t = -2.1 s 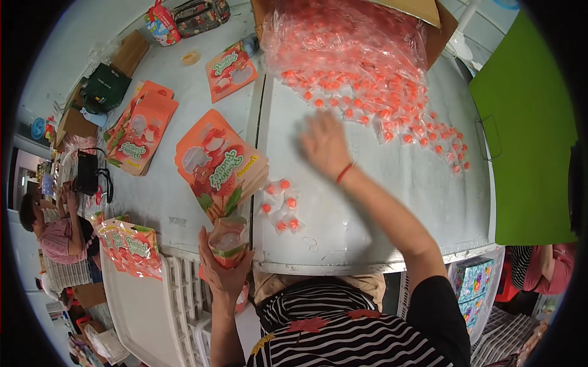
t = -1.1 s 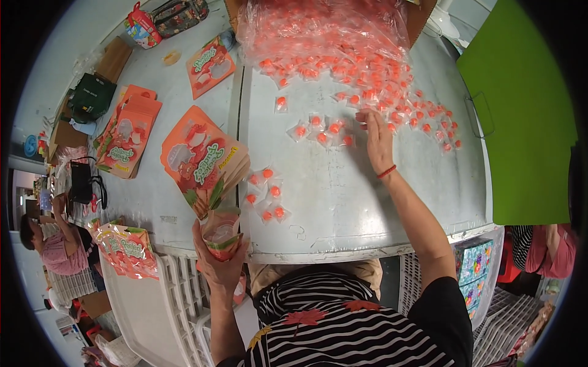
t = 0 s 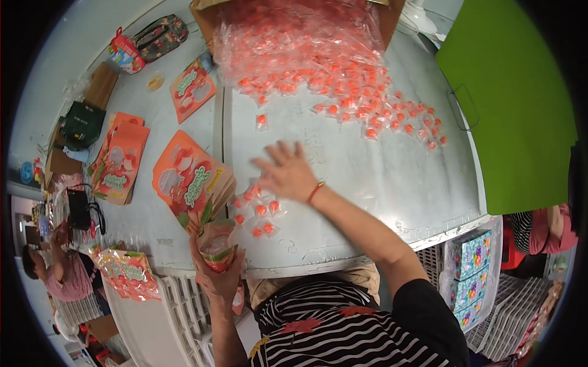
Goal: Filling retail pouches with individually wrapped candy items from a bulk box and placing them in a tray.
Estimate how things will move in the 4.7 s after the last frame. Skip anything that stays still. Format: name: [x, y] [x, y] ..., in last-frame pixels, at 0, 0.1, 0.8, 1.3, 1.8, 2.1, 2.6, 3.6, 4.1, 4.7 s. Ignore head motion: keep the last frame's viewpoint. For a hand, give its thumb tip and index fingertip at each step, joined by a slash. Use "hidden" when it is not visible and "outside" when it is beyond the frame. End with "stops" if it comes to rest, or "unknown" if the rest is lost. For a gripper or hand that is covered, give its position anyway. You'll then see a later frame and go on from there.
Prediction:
orange Peeled Fudge pouch: [217, 247] [215, 246] [216, 249] [218, 250] [212, 255] [214, 254] [217, 252] [245, 221] [246, 220] [185, 241]
bunch of wrapped red candies: [257, 213] [254, 215] [258, 211] [258, 211] [258, 211] [258, 211] [252, 212] [262, 186] hidden hidden
left hand: [241, 256]/[193, 234] [237, 254]/[190, 232] [238, 256]/[191, 235] [238, 257]/[192, 238] [230, 262]/[185, 244] unknown
right hand: [263, 182]/[260, 158] [251, 198]/[247, 175] [335, 132]/[332, 119] [333, 116]/[329, 115] [275, 167]/[272, 148] [267, 152]/[259, 136] [271, 191]/[265, 164] [273, 158]/[270, 146] [264, 178]/[267, 184] [255, 250]/[242, 223]

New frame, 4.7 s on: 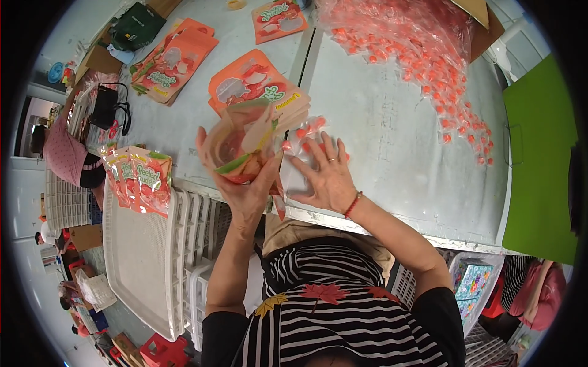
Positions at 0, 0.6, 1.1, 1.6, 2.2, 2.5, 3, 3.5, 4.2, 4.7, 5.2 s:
orange Peeled Fudge pouch: [243, 147] [326, 152] [332, 145] [311, 141] [209, 158] [240, 158] [323, 139] [320, 141] [336, 181] [343, 175] [341, 191]
handful of wrapped red candies: [308, 142] [380, 129] [351, 129] hidden hidden hidden hidden hidden hidden hidden hidden
few wrapped red candies: hidden [326, 113] hidden hidden [306, 132] [327, 135] [343, 115] hidden hidden hidden hidden
left hand: [278, 158]/[203, 128] [342, 169]/[305, 123] [348, 157]/[316, 114] [342, 149]/[295, 106] [234, 164]/[178, 154] [283, 171]/[212, 141] [341, 154]/[300, 114] [350, 147]/[310, 107] [317, 160]/[300, 100] [321, 144]/[328, 142] [320, 153]/[328, 144]
right hand: [297, 190]/[297, 156] [380, 107]/[375, 115] [360, 110]/[356, 108] [326, 120]/[327, 97] [290, 145]/[314, 110] [323, 135]/[329, 118] [359, 107]/[348, 109] [341, 129]/[341, 124] [359, 195]/[364, 177] [368, 186]/[373, 166] [374, 168]/[382, 154]

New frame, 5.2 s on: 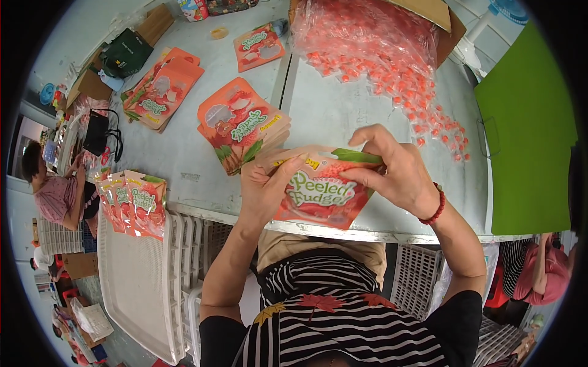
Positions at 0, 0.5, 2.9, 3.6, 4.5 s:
orange Peeled Fudge pouch: [320, 187] [323, 185] [114, 194] [105, 208] [105, 208]
left hand: [303, 164]/[309, 156] [302, 169]/[307, 161] [120, 200]/[111, 203] [270, 149]/[266, 132] [263, 142]/[252, 144]
right hand: [350, 172]/[356, 158] [352, 180]/[355, 170] [320, 193]/[321, 194] [313, 198]/[309, 197] [307, 195]/[304, 194]

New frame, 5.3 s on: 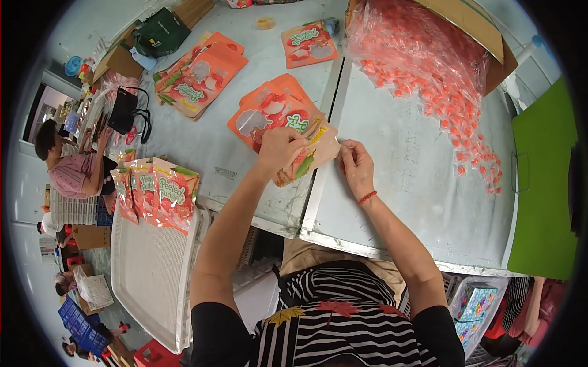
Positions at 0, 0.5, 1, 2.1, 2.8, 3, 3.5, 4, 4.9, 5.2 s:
orange Peeled Fudge pouch: [287, 128] [300, 122] [346, 148] [344, 208] [307, 210] [303, 213] [302, 211] [298, 213] [300, 222] [297, 226]
bunch of wrapped red candies: hidden hidden hidden [463, 141] [404, 171] [404, 171] [404, 171] [378, 171] [379, 178] [379, 178]
left hand: [308, 142]/[300, 145] [315, 148]/[306, 147] [375, 190]/[389, 173] [358, 219]/[362, 183] [324, 217]/[309, 184] [317, 221]/[301, 189] [314, 219]/[298, 187] [313, 220]/[293, 189] [318, 215]/[310, 195] [322, 219]/[303, 188]
right hand: [342, 148]/[341, 147] [349, 154]/[350, 162] [380, 183]/[372, 187] [444, 146]/[449, 136] [469, 170]/[460, 163] [436, 194]/[436, 187] [434, 192]/[446, 180] [361, 180]/[363, 156] [428, 164]/[444, 147] [427, 155]/[438, 139]

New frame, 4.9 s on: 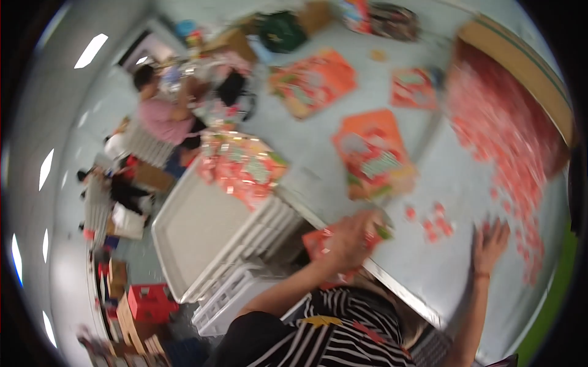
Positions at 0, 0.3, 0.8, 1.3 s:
orange Peeled Fudge pouch: [351, 240] [346, 243] [353, 228] [357, 224]
bunch of wrapped red candies: [435, 223] [435, 223] [429, 216] [417, 215]
left hand: [369, 239]/[369, 219] [371, 244]/[365, 210] [359, 239]/[352, 203] [360, 236]/[356, 200]
right hand: [479, 228]/[498, 215] [481, 219]/[495, 206] [409, 216]/[426, 196] [516, 221]/[525, 217]

